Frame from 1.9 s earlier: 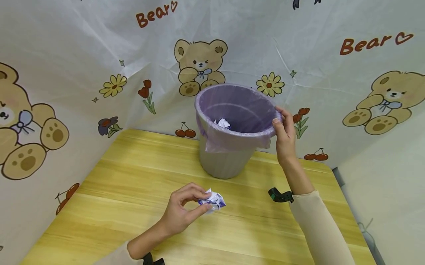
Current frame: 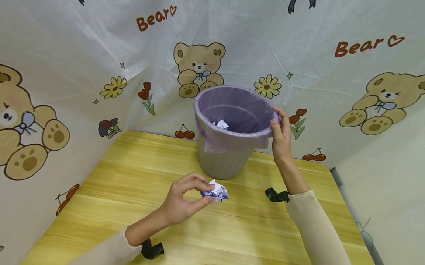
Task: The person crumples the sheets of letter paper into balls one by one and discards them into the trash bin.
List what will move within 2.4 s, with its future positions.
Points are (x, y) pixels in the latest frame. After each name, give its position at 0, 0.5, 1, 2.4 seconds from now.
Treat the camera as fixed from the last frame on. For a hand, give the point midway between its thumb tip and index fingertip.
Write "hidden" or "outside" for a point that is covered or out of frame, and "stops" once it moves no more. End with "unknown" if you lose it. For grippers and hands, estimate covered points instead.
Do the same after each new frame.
crumpled white and purple paper ball: (216, 191) (215, 179) (212, 160) (224, 111)
left hand: (215, 196) (214, 184) (210, 164) (224, 111)

